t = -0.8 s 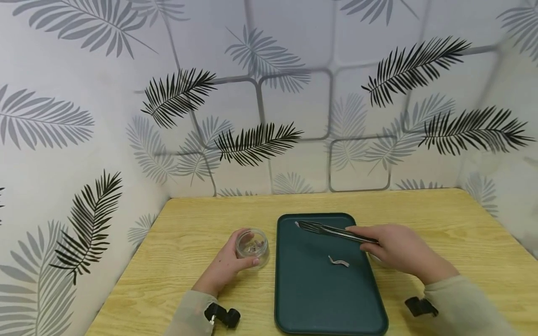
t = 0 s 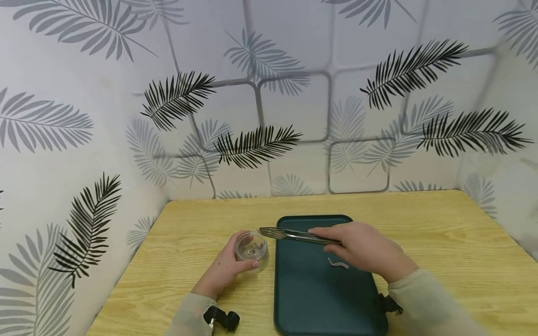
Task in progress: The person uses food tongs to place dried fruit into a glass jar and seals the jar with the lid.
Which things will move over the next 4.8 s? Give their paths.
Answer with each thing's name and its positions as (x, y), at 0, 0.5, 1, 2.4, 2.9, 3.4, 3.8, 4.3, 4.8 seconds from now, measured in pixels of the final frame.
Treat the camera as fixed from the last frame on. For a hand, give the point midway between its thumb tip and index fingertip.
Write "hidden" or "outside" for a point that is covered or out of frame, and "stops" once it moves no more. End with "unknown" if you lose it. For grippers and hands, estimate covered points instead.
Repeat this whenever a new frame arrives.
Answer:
metal food tongs: (303, 236) (292, 239) (290, 238) (367, 255) (372, 262) (366, 254) (339, 239) (303, 234) (286, 236)
short strip of dried fruit: (261, 231) (251, 234) hidden hidden hidden hidden hidden hidden hidden
wavy strip of dried fruit: (338, 264) (338, 264) (338, 264) (338, 264) (340, 263) (337, 256) (309, 242) (275, 236) hidden
right hand: (314, 236) (303, 236) (300, 236) (370, 252) (376, 259) (369, 250) (343, 239) (313, 233) (296, 233)

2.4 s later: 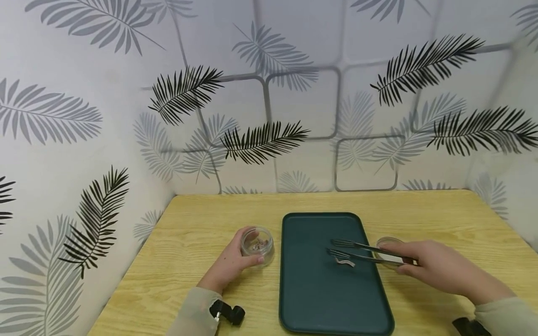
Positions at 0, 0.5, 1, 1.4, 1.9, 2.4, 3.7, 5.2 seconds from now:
metal food tongs: (375, 254) (384, 260) (384, 251) (367, 231) (327, 228) (302, 229) (346, 225) (424, 251)
wavy strip of dried fruit: (346, 262) (347, 261) (344, 254) (316, 240) (282, 233) hidden hidden hidden
right hand: (377, 251) (383, 258) (376, 249) (350, 237) (319, 231) (302, 231) (340, 225) (421, 240)

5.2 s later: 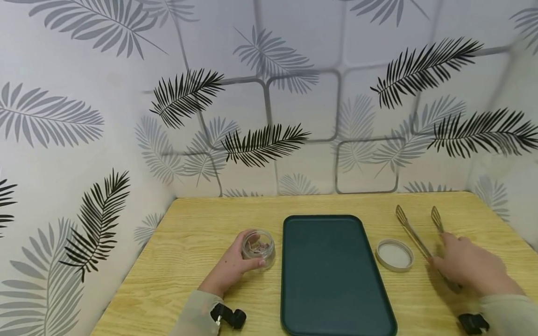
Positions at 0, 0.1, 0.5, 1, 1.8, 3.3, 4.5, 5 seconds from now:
metal food tongs: (427, 252) (429, 252) (438, 253) stops
round white jar lid: (394, 255) (394, 255) (394, 255) (391, 250) (383, 237) (349, 226) (269, 245) (268, 249)

